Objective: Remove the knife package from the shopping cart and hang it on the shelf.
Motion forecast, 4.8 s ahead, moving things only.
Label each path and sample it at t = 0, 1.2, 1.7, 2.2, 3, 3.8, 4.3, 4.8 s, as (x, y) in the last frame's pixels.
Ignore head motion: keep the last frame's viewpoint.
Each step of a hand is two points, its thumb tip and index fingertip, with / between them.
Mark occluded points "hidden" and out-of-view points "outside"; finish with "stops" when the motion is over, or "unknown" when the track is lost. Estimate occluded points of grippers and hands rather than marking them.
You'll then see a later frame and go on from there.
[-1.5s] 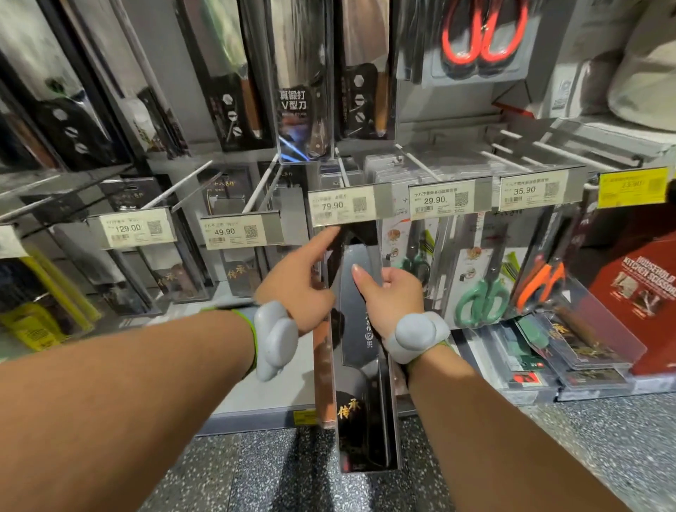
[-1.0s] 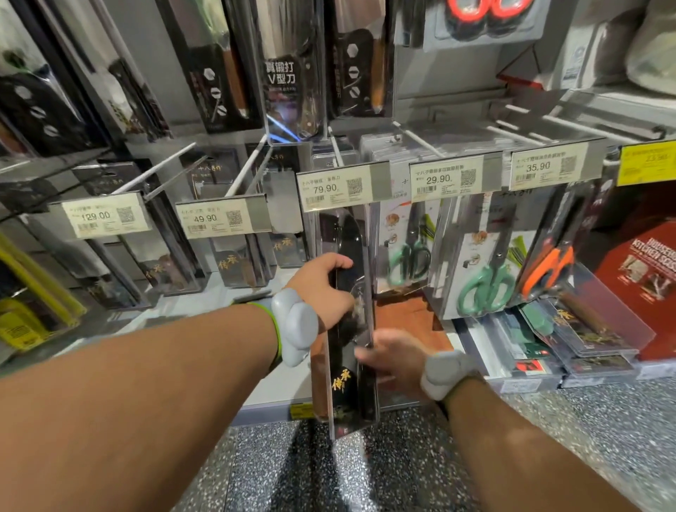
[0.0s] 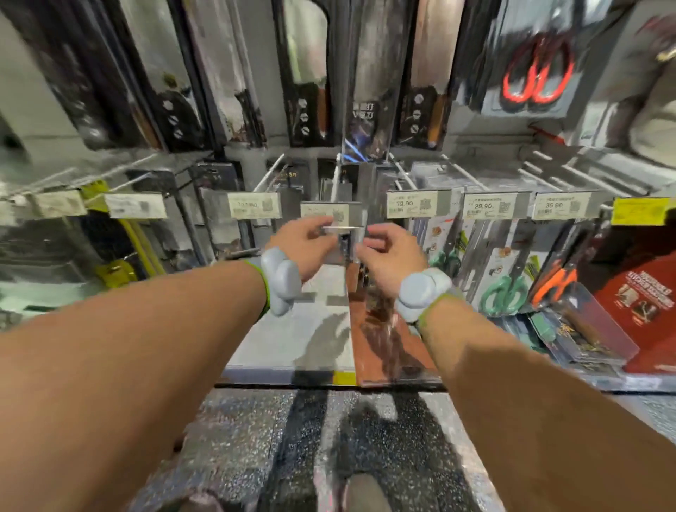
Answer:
left hand: (340, 240)/(335, 224) outside outside outside outside outside outside unknown
right hand: (356, 251)/(364, 235) outside unknown

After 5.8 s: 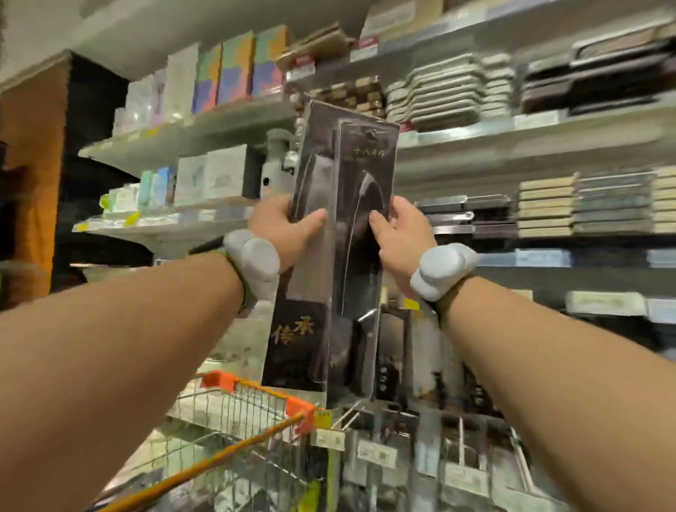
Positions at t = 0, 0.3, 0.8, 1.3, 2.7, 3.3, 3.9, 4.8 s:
narrow black knife package: (361, 264) (522, 383) outside outside outside outside outside outside
black cleaver package: (308, 253) (481, 375) outside outside outside outside outside outside
79.90 price tag holder: hidden hidden hidden outside (639, 507) (635, 508) outside outside
left hand: (327, 211)/(319, 218) (493, 290)/(482, 294) outside outside outside/(626, 505) outside/(625, 509) outside outside/(465, 500)
right hand: (372, 214)/(369, 217) (546, 316)/(535, 304) outside outside outside outside outside outside

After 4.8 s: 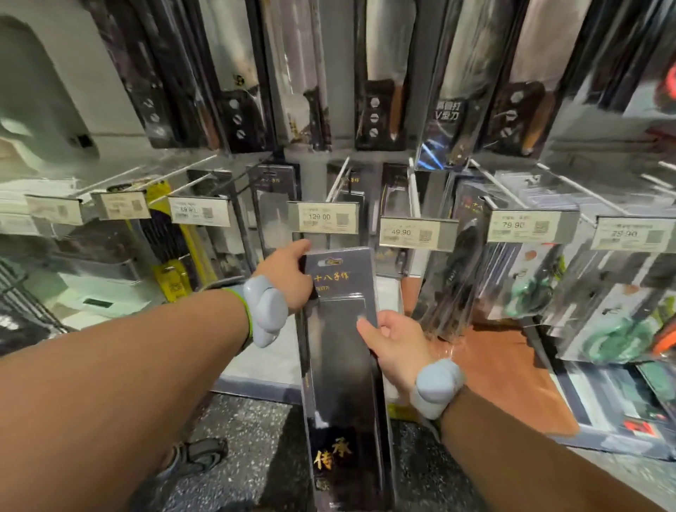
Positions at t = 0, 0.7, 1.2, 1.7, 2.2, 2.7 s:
black cleaver package: (344, 375) (317, 316) (325, 313) (320, 298) (333, 278) (340, 253)
129.00 price tag holder: (325, 217) (322, 191) (325, 212) stops
left hand: (311, 273)/(312, 241) (300, 261)/(297, 190) (302, 278)/(296, 218) (308, 306)/(308, 290) (313, 303)/(317, 281) (323, 324)/(322, 296)
right hand: (356, 317)/(379, 342) (341, 277)/(360, 301) (348, 257)/(366, 280) (341, 275)/(344, 293) (338, 313)/(342, 320) (353, 294)/(366, 290)

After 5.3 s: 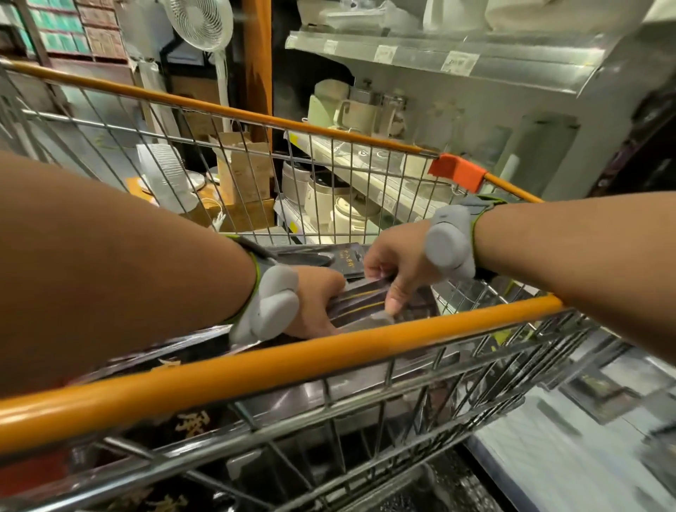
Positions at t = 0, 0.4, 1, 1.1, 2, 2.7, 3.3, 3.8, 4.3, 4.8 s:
black cleaver package: (296, 364) (281, 302) outside outside hidden hidden outside outside outside outside
black cleaver package: (217, 340) (200, 290) (317, 78) outside hidden outside outside outside outside outside
left hand: (347, 348)/(339, 314) (347, 260)/(340, 236) outside outside unknown
right hand: (385, 313)/(386, 292) (359, 199)/(390, 180) outside outside unknown

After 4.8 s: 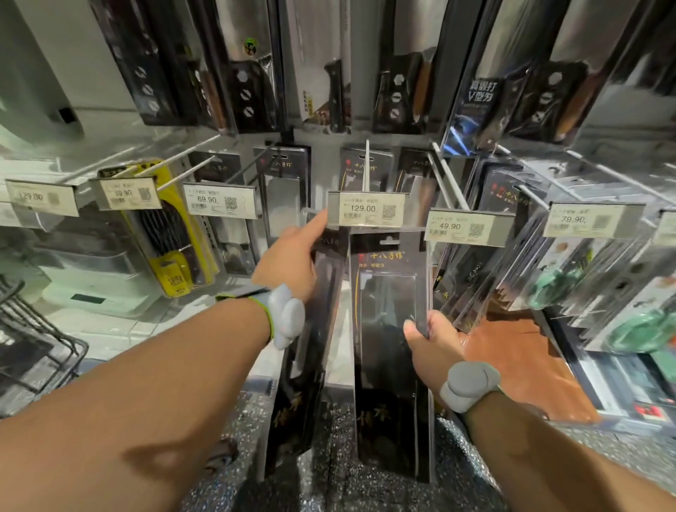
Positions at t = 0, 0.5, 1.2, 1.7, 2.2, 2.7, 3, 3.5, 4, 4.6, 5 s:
black cleaver package: (391, 348) (375, 317) (369, 291) (363, 266) (386, 230) stops
black cleaver package: (306, 348) (268, 358) (297, 322) (325, 309) (336, 325) (433, 368) (448, 347) (441, 320) (431, 309) (452, 340) (437, 314)
129.00 price tag holder: (368, 209) (369, 178) (369, 180) (368, 180) (366, 179) (371, 209) stops
49.90 price tag holder: (468, 228) (468, 228) (468, 228) (468, 228) (468, 228) (468, 228) (468, 224) (477, 199) (470, 198) (461, 221) (462, 225)
left hand: (310, 254)/(336, 202) (299, 236)/(350, 170) (302, 240)/(346, 176) (319, 243)/(347, 182) (312, 244)/(336, 186) (409, 290)/(419, 240) (414, 291)/(434, 229) (445, 281)/(474, 198) (438, 281)/(464, 201) (439, 292)/(461, 222) (416, 343)/(428, 327)
right hand: (405, 319)/(407, 328) (387, 300)/(391, 312) (380, 258)/(391, 263) (373, 240)/(377, 245) (352, 272)/(338, 288) (436, 351)/(437, 345) (455, 330)/(450, 322) (450, 304)/(453, 305) (439, 295)/(435, 287) (452, 281)/(463, 301) (449, 262)/(454, 279)

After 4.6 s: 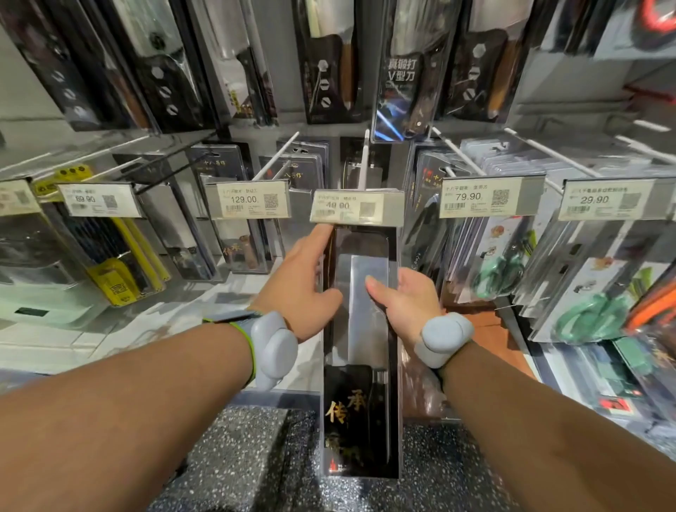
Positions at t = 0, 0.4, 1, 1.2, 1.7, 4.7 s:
black cleaver package: (361, 338) (359, 310) (360, 268) (362, 263) (357, 242) hidden
left hand: (336, 286)/(343, 207) (334, 343)/(346, 325) (347, 309)/(349, 283) (347, 320)/(354, 286) (310, 323)/(313, 291) unknown
right hand: (362, 274)/(380, 295) (366, 254)/(378, 272) (370, 285)/(386, 306) (370, 281)/(380, 294) (358, 305)/(361, 290) unknown

